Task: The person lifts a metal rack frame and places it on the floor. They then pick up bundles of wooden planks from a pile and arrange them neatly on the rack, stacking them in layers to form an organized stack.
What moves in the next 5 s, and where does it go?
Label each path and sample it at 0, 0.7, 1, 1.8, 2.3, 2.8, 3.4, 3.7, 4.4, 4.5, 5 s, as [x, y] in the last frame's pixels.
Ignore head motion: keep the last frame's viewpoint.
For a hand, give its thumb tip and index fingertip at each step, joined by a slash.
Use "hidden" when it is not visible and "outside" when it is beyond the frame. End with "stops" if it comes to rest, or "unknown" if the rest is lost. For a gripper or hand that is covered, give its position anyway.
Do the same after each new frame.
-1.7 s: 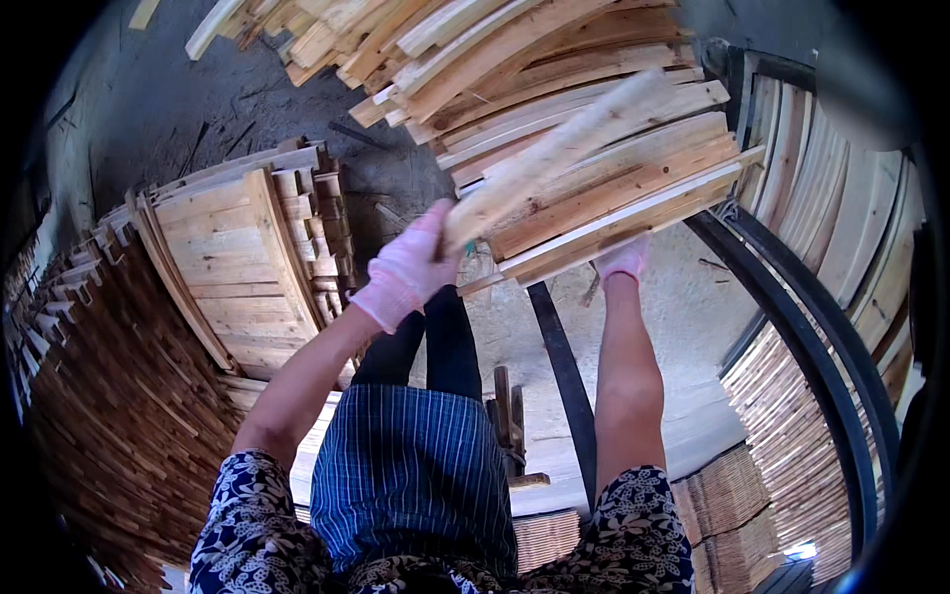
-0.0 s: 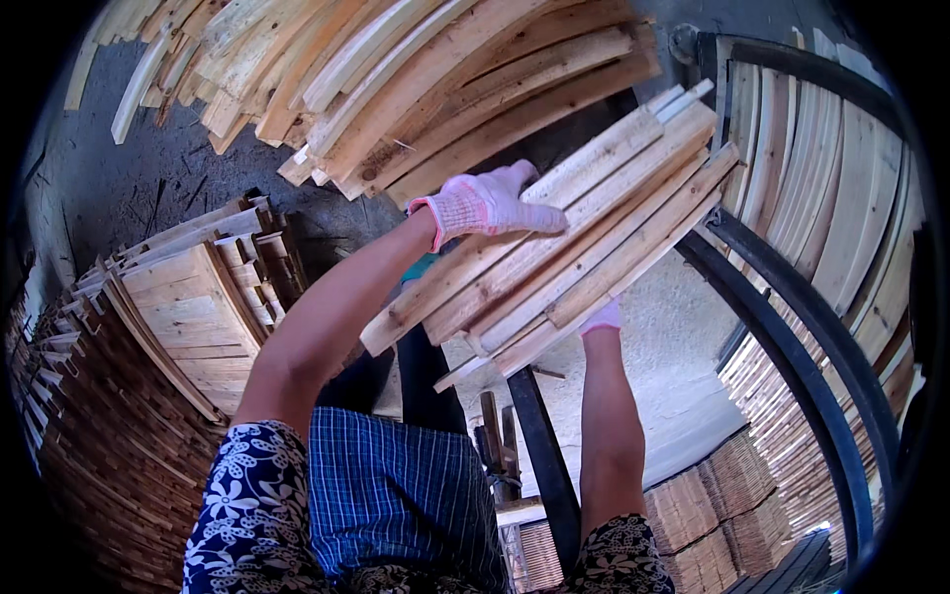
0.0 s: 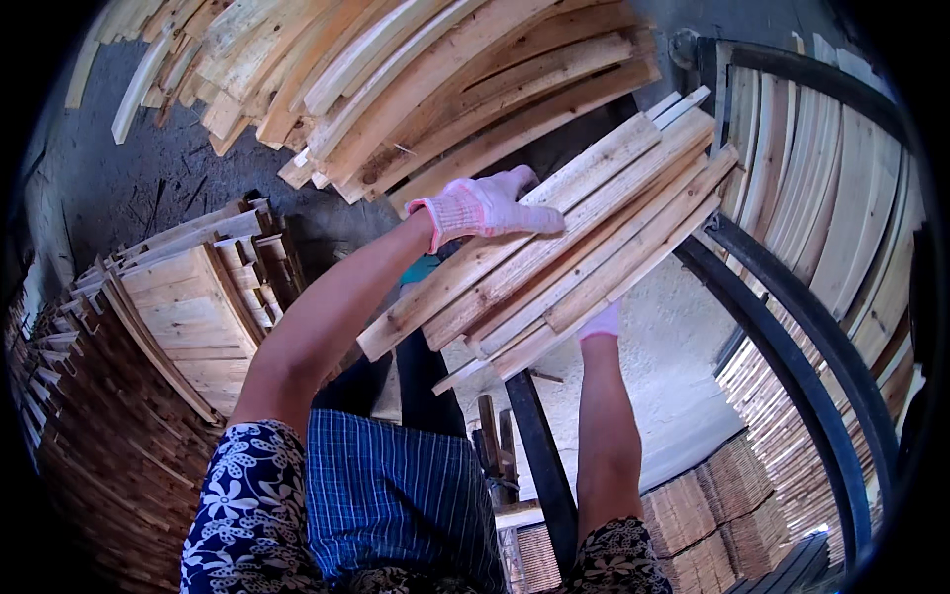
wide bundle of wooden planks: [552, 241] [543, 226] [528, 246] [371, 345] [74, 478] hidden hidden hidden hidden hidden hidden
left hand: [561, 215]/[526, 179] [503, 147]/[521, 161] [509, 172]/[520, 180] [177, 454]/[261, 289] [127, 569]/[86, 448] unknown
right hand: [625, 273]/[601, 256] [643, 251]/[613, 225] [642, 264]/[608, 235] [609, 324]/[543, 274] unknown

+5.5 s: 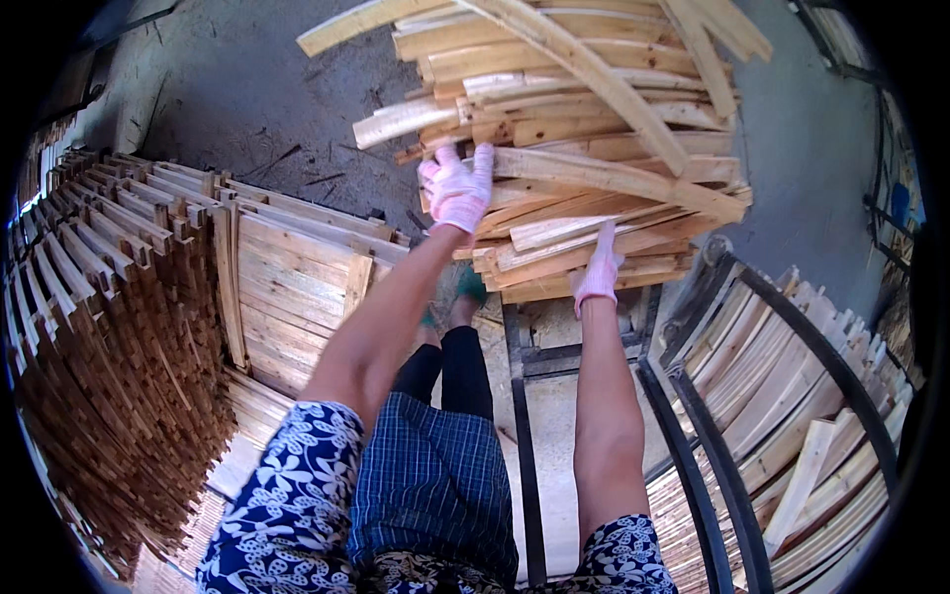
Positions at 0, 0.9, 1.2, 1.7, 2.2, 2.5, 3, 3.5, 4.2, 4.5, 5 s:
small bundle of wooden planks: [594, 220] [616, 230] [614, 243] [578, 284] [496, 362] [465, 415] hidden hidden hidden hidden hidden
left hand: [493, 154]/[458, 146] [544, 232]/[506, 204] [549, 259]/[523, 228] [521, 318]/[516, 272] [452, 424]/[426, 358] [421, 498]/[414, 424] outside/[150, 469] unknown
right hand: [616, 227]/[619, 251] [615, 258]/[595, 247] [621, 280]/[601, 262] [595, 318]/[571, 296] [531, 397]/[499, 372] [527, 448]/[488, 412] outside/[179, 503] unknown

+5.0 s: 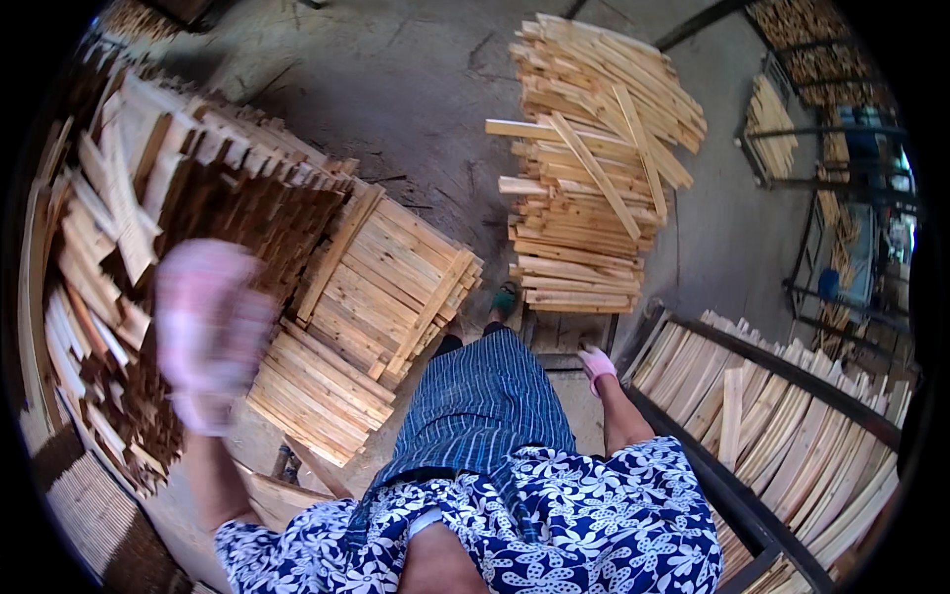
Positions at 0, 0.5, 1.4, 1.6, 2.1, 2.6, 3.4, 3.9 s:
thick bundle of wooden planks: [576, 282] [576, 282] [558, 264] [558, 264] [551, 271] [540, 276] [524, 254] hidden
left hand: [219, 309]/[208, 277] [488, 264]/[475, 259] [492, 276]/[479, 268] [539, 244]/[527, 235] [537, 243]/[540, 248] [558, 249]/[546, 251] [500, 250]/[495, 207] [64, 443]/[54, 355]
right hand: [561, 346]/[565, 344] [540, 329]/[529, 335] [569, 309]/[559, 310] [575, 312]/[561, 306] [579, 305]/[561, 296] [553, 320]/[537, 313] [584, 236]/[568, 221] unknown

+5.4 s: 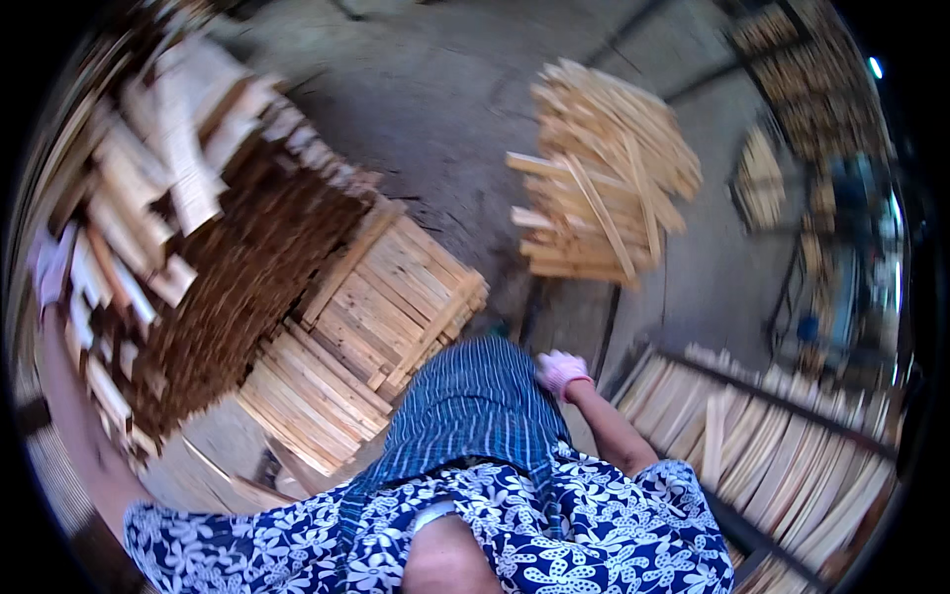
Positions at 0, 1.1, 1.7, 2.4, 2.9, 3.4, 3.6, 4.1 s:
black metal rack cart: [572, 356] [564, 397] [561, 429] [558, 458] [549, 462] [560, 450] stops
left hand: [70, 223]/[48, 197] [580, 547]/[616, 532] [587, 550]/[609, 522] outside/[573, 585] [551, 544]/[559, 531] [483, 373]/[474, 356] [522, 314]/[516, 296] [603, 291]/[624, 270]
right hand: [534, 371]/[539, 361] [538, 458]/[537, 457] [540, 449]/[541, 448] [532, 501]/[531, 500] [530, 534]/[530, 531] [534, 394]/[531, 390] [567, 351]/[549, 355] [577, 353]/[576, 365]

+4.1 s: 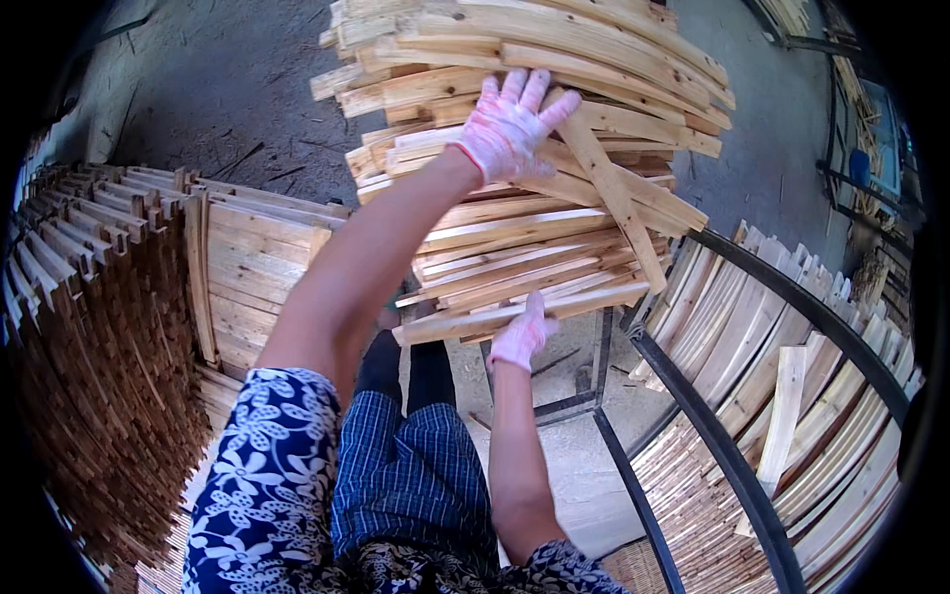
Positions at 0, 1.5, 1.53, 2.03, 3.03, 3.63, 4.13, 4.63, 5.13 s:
narrow bundle of wooden planks: [557, 252] [609, 202] [607, 206] [611, 230] [632, 503] [575, 439] [285, 365] [271, 272] [265, 310]
tan wooden plank: hidden hidden hidden hidden hidden hidden hidden [223, 329] [218, 398]
left hand: [543, 165]/[574, 107] [549, 202]/[532, 145] [548, 211]/[532, 155] [572, 260]/[536, 202] [653, 548]/[592, 521] [612, 510]/[549, 461] [337, 466]/[305, 415] [287, 324]/[289, 334] [284, 408]/[280, 408]
right hand: [542, 286]/[553, 298] [611, 220]/[598, 215] [614, 229]/[594, 216] [608, 258]/[586, 244] [669, 505]/[633, 493] [616, 404]/[596, 400] [281, 403]/[284, 347] [276, 301]/[261, 257] [280, 380]/[258, 340]

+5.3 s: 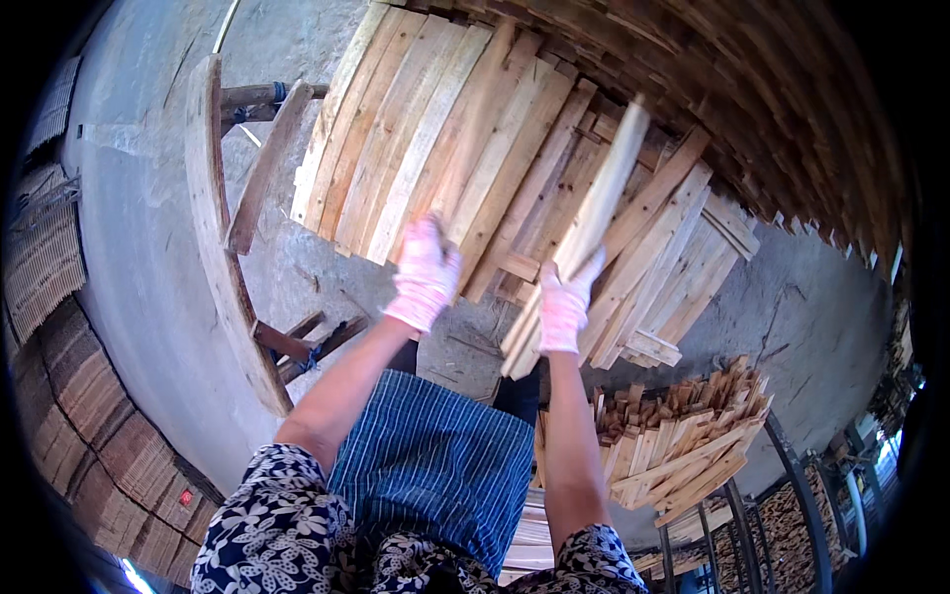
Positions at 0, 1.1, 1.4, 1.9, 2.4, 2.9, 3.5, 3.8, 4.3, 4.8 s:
tan wooden plank: [468, 134] [448, 166] stops
pale wooden plank: [586, 230] [464, 163] [510, 179] stops
reddish wooden plank: [646, 200] [646, 200] [627, 207] [586, 200] [580, 201] [558, 217] stops
pale knotted wooden plank: hidden hidden [641, 257] [633, 236] [610, 226] [597, 223] [589, 232] [585, 234] [583, 230] [576, 216]
left hand: [449, 246]/[437, 215] [451, 249]/[445, 209] [602, 272]/[599, 227] [567, 253]/[571, 225] [554, 256]/[566, 221] [514, 270]/[522, 232] [513, 276]/[523, 230] [511, 285]/[523, 231] [504, 287]/[528, 242] [496, 278]/[517, 233]
right hand: [552, 267]/[605, 251] [584, 207]/[620, 190] [621, 255]/[662, 259] [620, 250]/[652, 231] [591, 226]/[635, 218] [590, 225]/[626, 210] [579, 224]/[597, 210] [580, 224]/[579, 216] [571, 209]/[614, 209] [651, 270]/[675, 268]

